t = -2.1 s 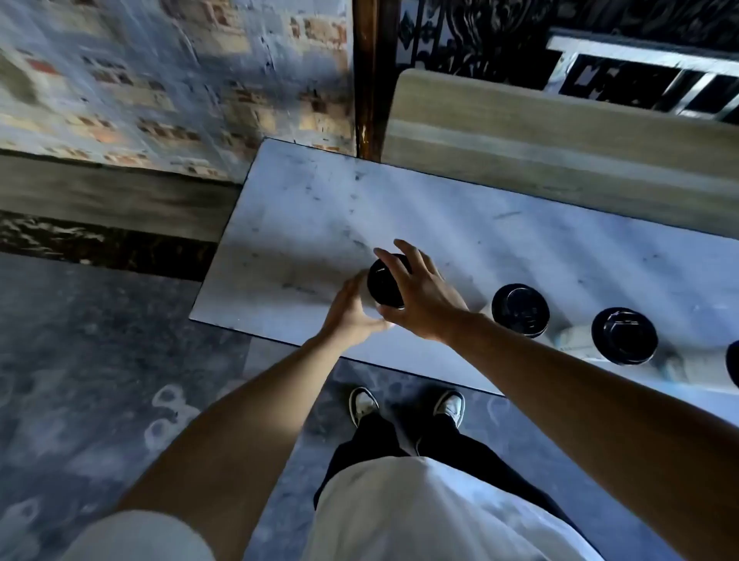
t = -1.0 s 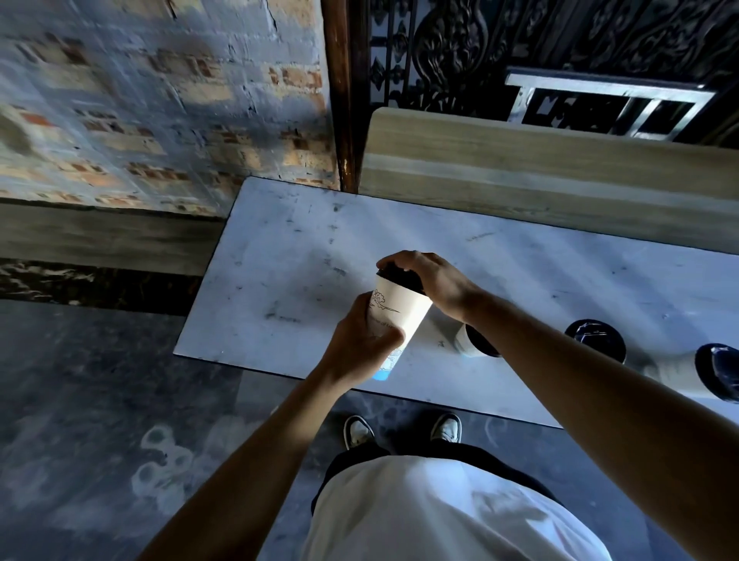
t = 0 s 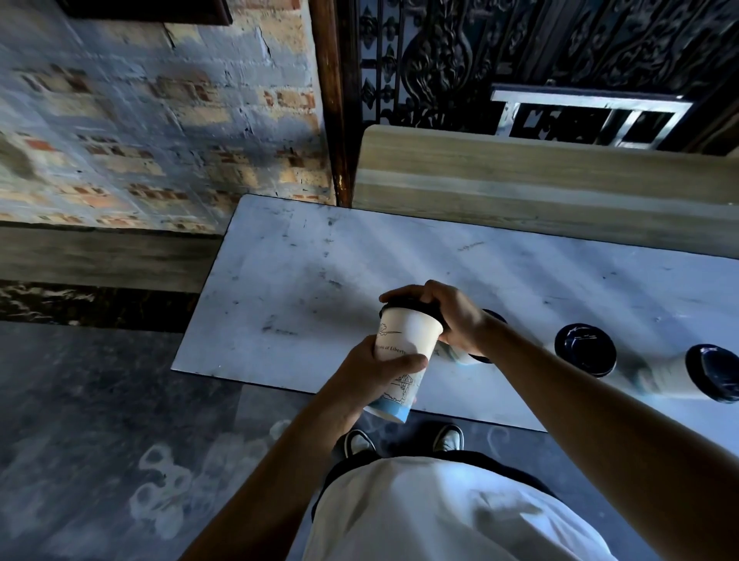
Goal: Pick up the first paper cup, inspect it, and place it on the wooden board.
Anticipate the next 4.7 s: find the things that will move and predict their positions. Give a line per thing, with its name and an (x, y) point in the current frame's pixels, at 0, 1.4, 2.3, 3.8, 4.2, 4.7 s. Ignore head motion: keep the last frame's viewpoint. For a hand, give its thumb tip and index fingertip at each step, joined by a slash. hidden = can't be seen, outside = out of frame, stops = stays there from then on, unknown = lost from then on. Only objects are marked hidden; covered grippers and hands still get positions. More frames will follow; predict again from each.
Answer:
white paper cup with black lid: (403, 357) (396, 340) (403, 348) (406, 346) (402, 345) (398, 339)
left hand: (424, 361)/(410, 355) (377, 315)/(397, 338) (369, 325)/(368, 319) (367, 344)/(383, 327) (375, 335)/(378, 327) (360, 338)/(368, 318)
right hand: (423, 297)/(388, 302) (422, 320)/(403, 308) (419, 330)/(419, 301) (427, 337)/(420, 315) (428, 348)/(415, 316) (425, 338)/(417, 311)

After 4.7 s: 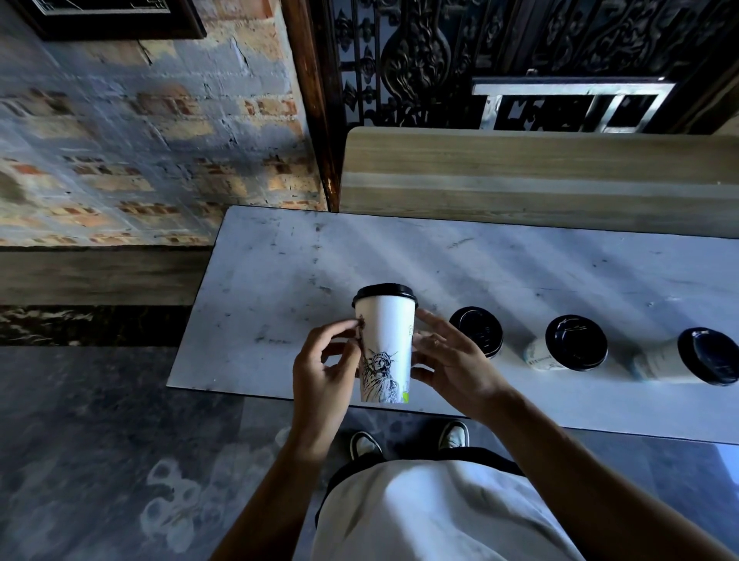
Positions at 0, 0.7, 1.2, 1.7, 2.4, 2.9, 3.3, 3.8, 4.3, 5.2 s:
white paper cup with black lid: (385, 344) (390, 350) (388, 345) (386, 343) (385, 344) (387, 342) (384, 341) (384, 340) (381, 337) (377, 178)
left hand: (347, 346)/(353, 325) (349, 353)/(364, 330) (362, 343)/(358, 330) (354, 342)/(357, 330) (347, 355)/(354, 328) (365, 345)/(360, 332) (365, 348)/(358, 339) (365, 355)/(361, 344) (358, 355)/(357, 345) (376, 207)/(356, 187)
right hand: (409, 342)/(403, 314) (406, 341)/(401, 314) (414, 347)/(408, 306) (408, 352)/(401, 321) (406, 345)/(389, 334) (411, 345)/(400, 329) (413, 352)/(404, 320) (411, 357)/(405, 320) (405, 353)/(391, 330) (384, 216)/(388, 190)

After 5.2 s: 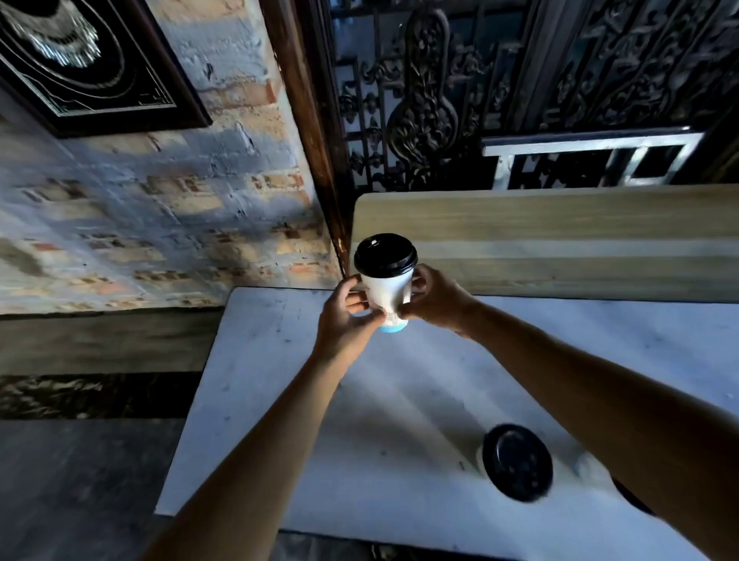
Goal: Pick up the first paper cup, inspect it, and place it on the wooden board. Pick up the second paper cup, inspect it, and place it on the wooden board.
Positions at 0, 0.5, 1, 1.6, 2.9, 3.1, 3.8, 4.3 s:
white paper cup with black lid: (388, 281) (376, 232) (365, 223) (364, 228) (366, 234) stops
white paper cup with black lid: (513, 462) (513, 462) (513, 462) (513, 462) (513, 462) (513, 462) (520, 471) (551, 487)
left hand: (389, 313)/(365, 283) (375, 262)/(367, 240) (365, 250)/(356, 227) (365, 257)/(354, 233) (426, 403)/(440, 367) (464, 466)/(463, 403) (531, 515)/(512, 461) (577, 502)/(543, 472)
right hand: (398, 317)/(401, 283) (388, 257)/(389, 228) (370, 247)/(370, 219) (370, 255)/(375, 225) (479, 394)/(481, 352) (497, 448)/(491, 394) (535, 502)/(513, 416) (575, 399)/(531, 416)

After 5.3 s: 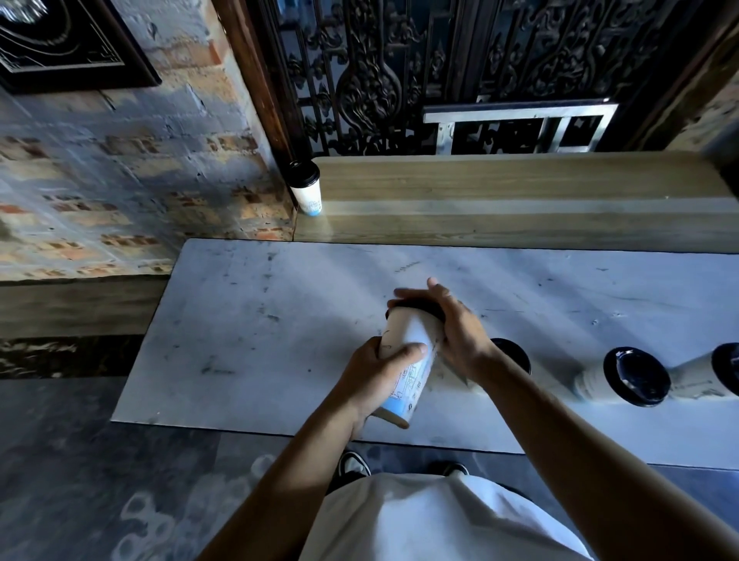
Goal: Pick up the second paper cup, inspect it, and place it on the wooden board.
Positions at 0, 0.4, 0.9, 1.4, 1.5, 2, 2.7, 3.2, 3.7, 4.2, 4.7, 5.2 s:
white paper cup with black lid: (406, 361) (399, 352) (401, 369) (399, 379) (397, 379) (396, 375) (402, 364) (402, 358) stops
left hand: (421, 342)/(418, 356) (383, 323)/(412, 347) (372, 340)/(385, 375) (375, 360)/(397, 349) (376, 361)/(396, 352) (379, 357)/(379, 355) (366, 359)/(381, 343) (377, 351)/(379, 348) (371, 352)/(377, 350) (362, 371)/(380, 339) (390, 355)/(381, 342) (377, 358)/(389, 343)
right hand: (430, 281)/(400, 294) (426, 327)/(399, 322) (423, 347)/(413, 327) (416, 355)/(405, 335) (415, 355)/(403, 335) (423, 367)/(417, 325) (422, 356)/(410, 331) (424, 364)/(420, 323) (423, 354)/(421, 324) (424, 350)/(407, 335) (424, 352)/(412, 336) (424, 361)/(419, 335)

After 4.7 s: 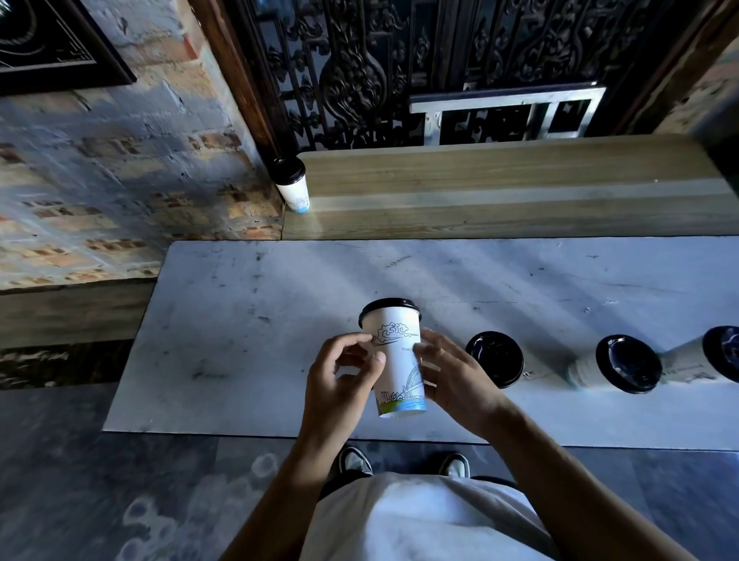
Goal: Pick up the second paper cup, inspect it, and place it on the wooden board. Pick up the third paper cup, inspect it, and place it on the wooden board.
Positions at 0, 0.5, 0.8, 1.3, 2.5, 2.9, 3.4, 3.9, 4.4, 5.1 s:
white paper cup with black lid: (395, 356) (394, 354) (387, 349) (379, 351) (372, 344) (351, 288) (363, 194) (366, 177) stops
left hand: (379, 356)/(371, 342) (367, 359)/(378, 343) (357, 358)/(368, 347) (358, 355)/(353, 354) (360, 351)/(351, 338) (344, 320)/(331, 288) (358, 229)/(354, 205) (364, 203)/(356, 181) (364, 206)/(353, 182) (372, 241)/(358, 212)
right hand: (415, 350)/(403, 334) (416, 359)/(410, 332) (412, 359)/(397, 334) (402, 359)/(396, 334) (385, 358)/(390, 328) (356, 314)/(367, 285) (366, 227)/(371, 196) (368, 203)/(369, 176) (370, 205)/(372, 181) (397, 227)/(412, 198)

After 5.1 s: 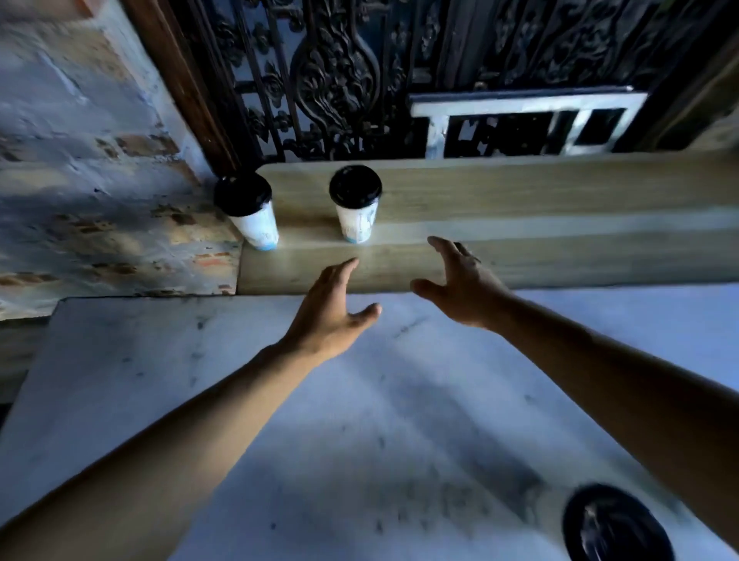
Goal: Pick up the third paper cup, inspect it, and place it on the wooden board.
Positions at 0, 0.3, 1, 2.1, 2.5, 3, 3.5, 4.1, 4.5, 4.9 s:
white paper cup with black lid: (606, 527) (606, 527) (586, 528) outside outside outside (675, 560) outside outside outside
left hand: (379, 308)/(354, 260) (460, 405)/(439, 331) outside/(559, 508) outside outside outside (679, 547)/(705, 560) (681, 560)/outside outside outside
right hand: (417, 286)/(435, 238) (508, 375)/(524, 318) outside/(625, 520) outside outside outside/(708, 515) outside/(694, 489) outside/(709, 476) outside/(701, 498) outside/(701, 508)

